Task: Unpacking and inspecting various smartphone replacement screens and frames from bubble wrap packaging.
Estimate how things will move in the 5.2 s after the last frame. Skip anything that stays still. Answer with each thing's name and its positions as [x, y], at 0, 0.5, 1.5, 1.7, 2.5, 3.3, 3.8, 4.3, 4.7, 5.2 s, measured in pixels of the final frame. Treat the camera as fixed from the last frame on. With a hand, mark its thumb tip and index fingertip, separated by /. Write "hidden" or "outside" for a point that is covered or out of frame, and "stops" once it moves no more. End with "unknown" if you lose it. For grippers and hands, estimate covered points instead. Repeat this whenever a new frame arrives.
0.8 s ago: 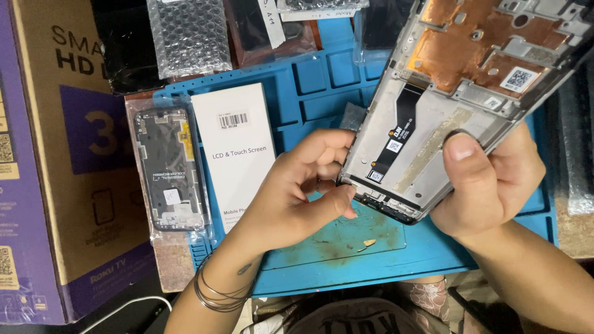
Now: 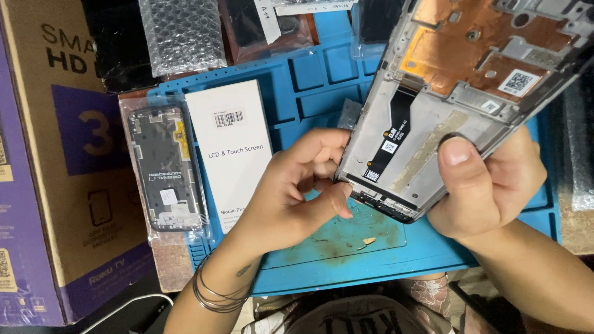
cracked smartphone screen with frame: [452, 96] [450, 95] [442, 91] [441, 81] [346, 114] [339, 121] [364, 131] [379, 142] [389, 141] [394, 135]
left hand: [354, 187]/[364, 150] [355, 190]/[363, 157] [356, 189]/[364, 144] [357, 186]/[356, 123] [279, 143]/[355, 135] [278, 137]/[342, 143] [341, 168]/[356, 156] [356, 188]/[348, 189] [360, 189]/[326, 200] [360, 185]/[325, 198]
right hand: [461, 150]/[450, 139] [463, 147]/[449, 126] [455, 132]/[441, 104] [454, 120]/[440, 95] [362, 173]/[334, 167] [389, 149]/[361, 142] [424, 122]/[482, 42] [434, 109]/[475, 80] [433, 111]/[482, 83] [436, 113]/[484, 90]

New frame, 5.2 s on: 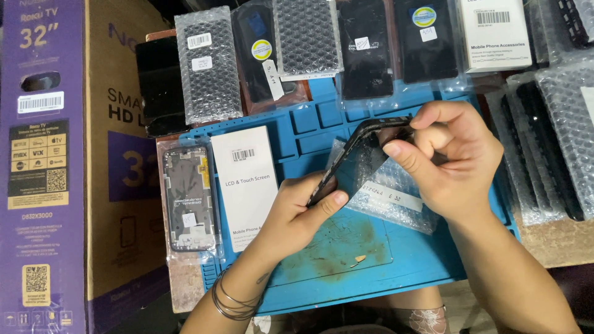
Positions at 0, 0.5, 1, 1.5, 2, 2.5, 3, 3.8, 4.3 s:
cracked smartphone screen with frame: [366, 158] [369, 174] [362, 174] [345, 163] [337, 158] [346, 162] [337, 146] [346, 150] [339, 158]
left hand: [345, 195]/[320, 207] [332, 197]/[348, 165] [310, 189]/[340, 161] [296, 174]/[320, 150] [305, 175]/[315, 153] [312, 177]/[322, 154] [308, 171]/[300, 171] [327, 177]/[317, 158] [314, 169]/[315, 156]
right hand: [392, 142]/[418, 126] [412, 170]/[437, 148] [407, 159]/[430, 169] [401, 147]/[405, 161] [375, 162]/[390, 156] [391, 169]/[383, 164] [389, 162]/[382, 147] [413, 156]/[399, 150] [394, 161]/[387, 161]

